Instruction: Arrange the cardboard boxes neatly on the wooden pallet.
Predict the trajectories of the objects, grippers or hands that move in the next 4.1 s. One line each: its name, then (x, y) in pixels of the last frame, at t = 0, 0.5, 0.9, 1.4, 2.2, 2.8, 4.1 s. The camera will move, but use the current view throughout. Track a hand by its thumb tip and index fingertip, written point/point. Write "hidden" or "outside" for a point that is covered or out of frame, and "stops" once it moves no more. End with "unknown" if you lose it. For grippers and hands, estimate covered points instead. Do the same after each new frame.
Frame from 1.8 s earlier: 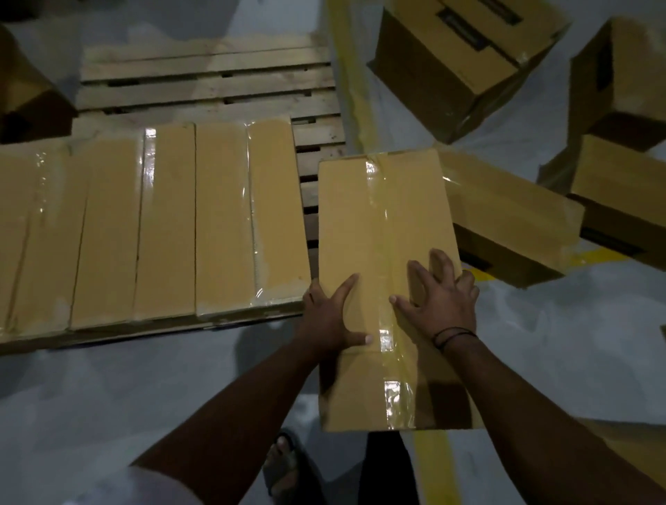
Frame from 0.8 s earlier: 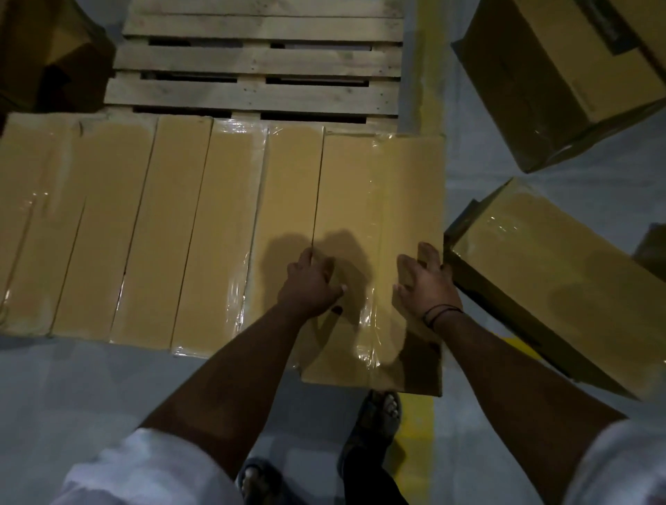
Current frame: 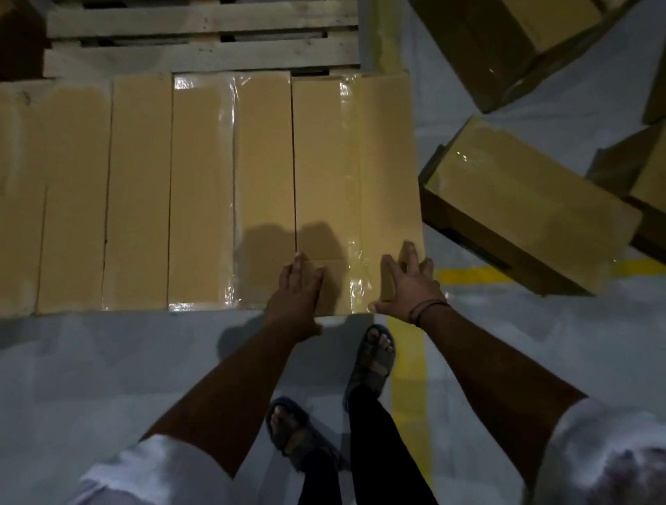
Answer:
taped brown cardboard box: (357, 193) (353, 191) (358, 180) (358, 183) (357, 182) (358, 186) (345, 198)
left hand: (322, 331)/(320, 263) (305, 326)/(301, 263) (302, 308)/(296, 257) (306, 287)/(294, 277) (293, 276)/(285, 287) (316, 278)/(307, 217) (290, 299)/(271, 242)
right hand: (374, 308)/(388, 256) (391, 318)/(398, 274) (391, 300)/(393, 265) (379, 300)/(409, 253) (382, 297)/(408, 257) (394, 237)/(440, 216) (301, 271)/(330, 217)

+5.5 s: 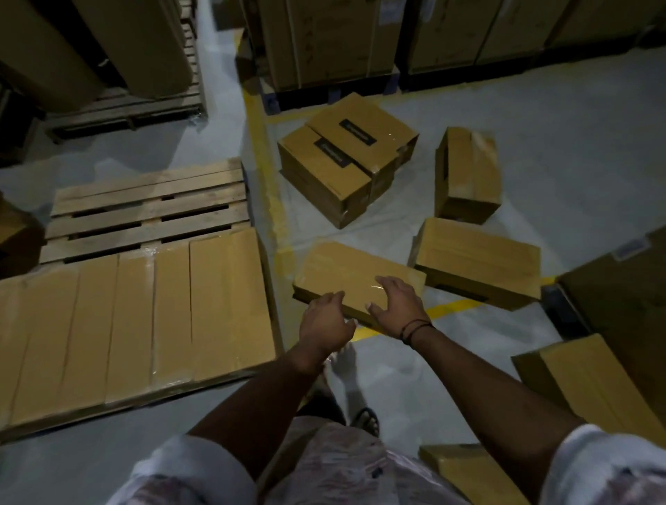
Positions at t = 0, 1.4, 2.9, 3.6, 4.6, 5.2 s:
taped brown cardboard box: (356, 279) (358, 277) (264, 128) (216, 49) (121, 25) (112, 27)
left hand: (356, 318)/(340, 289) (361, 281)/(339, 285) (262, 111)/(213, 115) (204, 22)/(160, 35) (102, 2)/(73, 26) (91, 1)/(94, 31)
right hand: (368, 305)/(377, 279) (370, 267)/(360, 255) (261, 112)/(259, 100) (207, 24)/(204, 21) (102, 2)/(98, 2) (92, 6)/(75, 16)

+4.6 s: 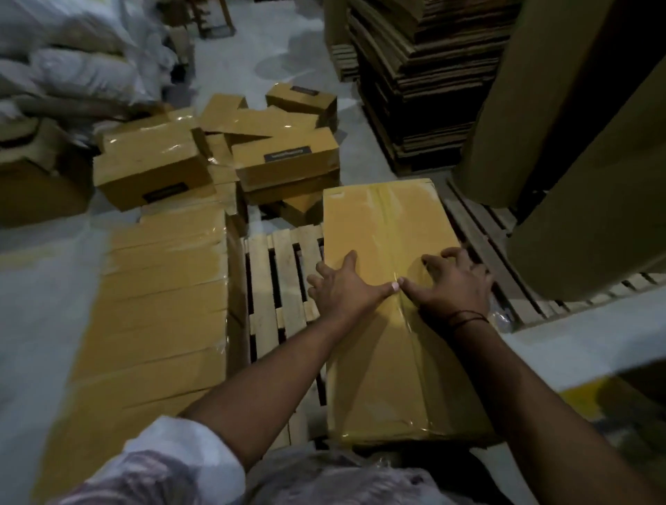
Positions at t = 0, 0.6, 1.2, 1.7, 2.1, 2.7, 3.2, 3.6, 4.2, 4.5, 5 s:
taped brown cardboard box: (399, 302) (413, 281) (366, 329) (360, 330) (354, 353) (320, 392) (318, 402) stops
left hand: (398, 282)/(350, 253) (405, 262)/(347, 280) (354, 319)/(300, 359) (351, 331)/(318, 379) (358, 355)/(328, 405) (333, 394)/(304, 434) (334, 406)/(302, 440) (329, 409)/(299, 442) (330, 409)/(298, 438) (332, 408)/(304, 437) (361, 402)/(331, 427)
right hand: (402, 279)/(426, 262) (401, 263)/(394, 240) (350, 317)/(335, 288) (349, 323)/(323, 307) (350, 348)/(323, 338) (322, 383)/(298, 372) (325, 392)/(299, 381) (319, 393)/(297, 384) (318, 391)/(295, 382) (334, 392)/(309, 385) (370, 392)/(341, 388)

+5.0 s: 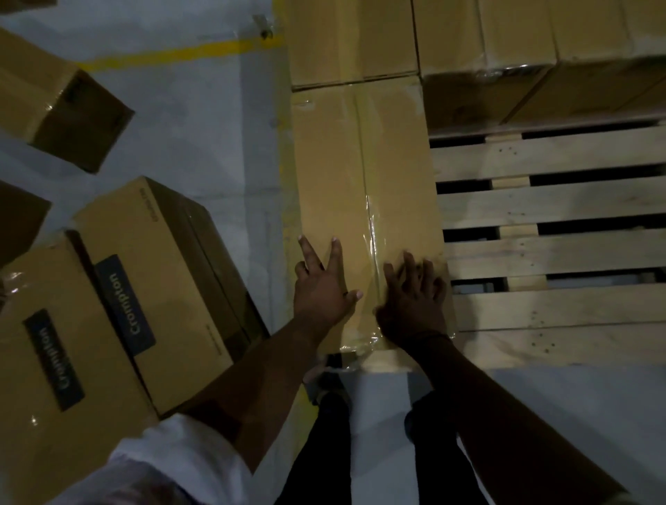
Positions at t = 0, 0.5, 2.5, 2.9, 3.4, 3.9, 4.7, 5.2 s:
Crompton cardboard box: (161, 292) (161, 292) (161, 292) (161, 292) (161, 292) (161, 292) (142, 296) (148, 283)
left hand: (362, 292)/(333, 236) (376, 344)/(343, 277) (366, 245)/(323, 193) (358, 227)/(312, 157) (357, 228)/(312, 158) (342, 252)/(305, 208) (187, 379)/(174, 380) (162, 349)/(134, 347)
right hand: (375, 310)/(387, 261) (378, 355)/(384, 295) (371, 239)/(392, 210) (403, 193)/(436, 176) (404, 195)/(443, 175) (361, 240)/(386, 208) (196, 373)/(203, 331) (180, 360)/(189, 323)

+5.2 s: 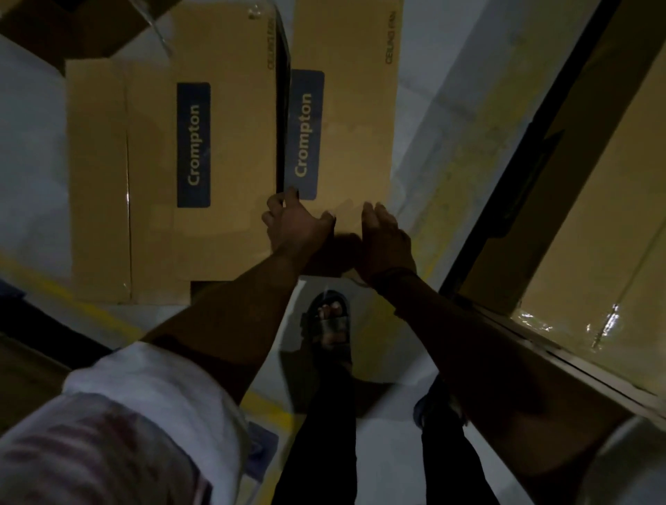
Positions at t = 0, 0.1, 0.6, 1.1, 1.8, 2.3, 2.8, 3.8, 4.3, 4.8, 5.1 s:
Crompton cardboard box: (341, 130) (351, 130) (405, 145) (427, 152) (493, 30) outside outside outside outside outside outside
left hand: (330, 212)/(292, 190) (327, 203)/(287, 180) (377, 213)/(362, 199) (396, 222)/(353, 168) (482, 153)/(394, 2) outside outside outside outside outside outside
right hand: (347, 236)/(370, 203) (349, 232)/(372, 202) (410, 217)/(459, 188) (407, 235)/(443, 197) (487, 148)/(556, 93) outside outside outside outside outside outside

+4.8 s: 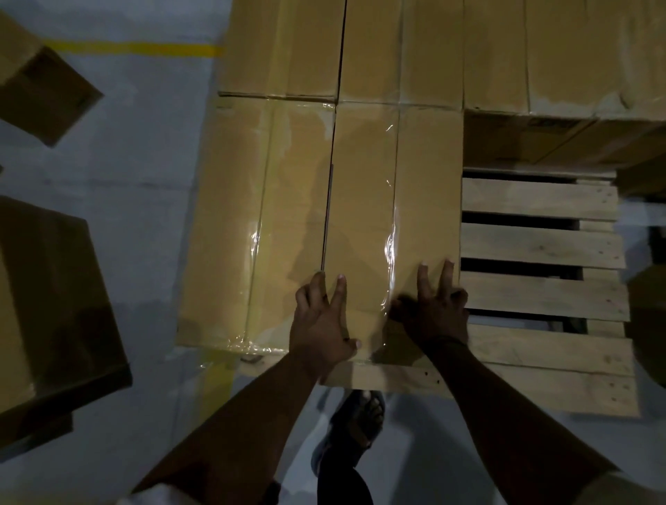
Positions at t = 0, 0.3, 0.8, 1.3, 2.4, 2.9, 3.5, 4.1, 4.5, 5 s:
left hand: (364, 340)/(341, 271) (326, 369)/(341, 291) (307, 355)/(337, 296) (310, 352)/(338, 295) (307, 346)/(329, 307) (325, 369)/(324, 318) outside unknown
right hand: (389, 307)/(424, 265) (365, 324)/(390, 281) (348, 358)/(358, 311) (352, 360)/(360, 314) (339, 363)/(347, 321) (342, 377)/(364, 336) outside unknown

